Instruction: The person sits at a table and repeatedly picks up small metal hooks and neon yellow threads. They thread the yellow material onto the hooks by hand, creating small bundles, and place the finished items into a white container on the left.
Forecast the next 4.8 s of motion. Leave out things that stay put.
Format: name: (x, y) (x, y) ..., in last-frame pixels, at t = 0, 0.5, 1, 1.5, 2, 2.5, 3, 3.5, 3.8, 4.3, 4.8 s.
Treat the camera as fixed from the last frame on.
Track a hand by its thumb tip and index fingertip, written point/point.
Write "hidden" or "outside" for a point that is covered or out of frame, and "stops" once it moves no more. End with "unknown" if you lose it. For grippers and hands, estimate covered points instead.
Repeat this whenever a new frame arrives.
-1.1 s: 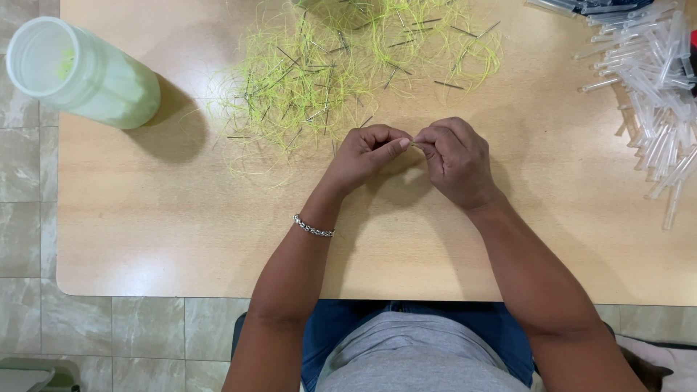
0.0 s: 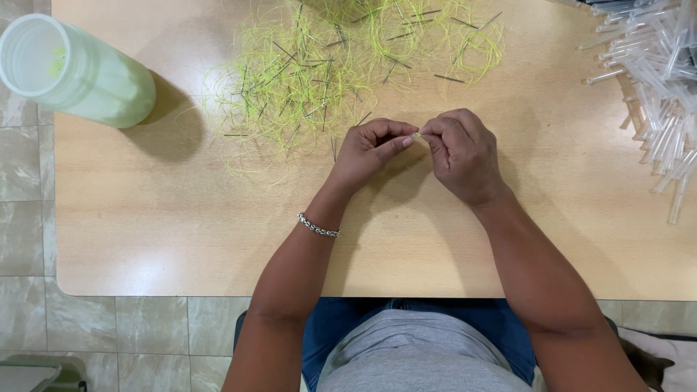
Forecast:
left hand: (414, 141)/(413, 132) (413, 139)/(413, 130) (416, 137)/(416, 128) (417, 140)/(417, 133) (415, 141)/(415, 132) (414, 141)/(415, 129) (417, 149)/(416, 142) (417, 146)/(416, 136) (419, 147)/(419, 137) (412, 151)/(413, 149) (413, 154)/(414, 153)
right hand: (425, 128)/(426, 132) (424, 129)/(427, 133) (423, 130)/(427, 133) (422, 131)/(425, 134) (420, 129)/(425, 133) (421, 130)/(420, 132) (416, 144)/(411, 136) (435, 131)/(433, 125) (428, 135)/(425, 131) (420, 154)/(420, 136) (416, 151)/(417, 144)

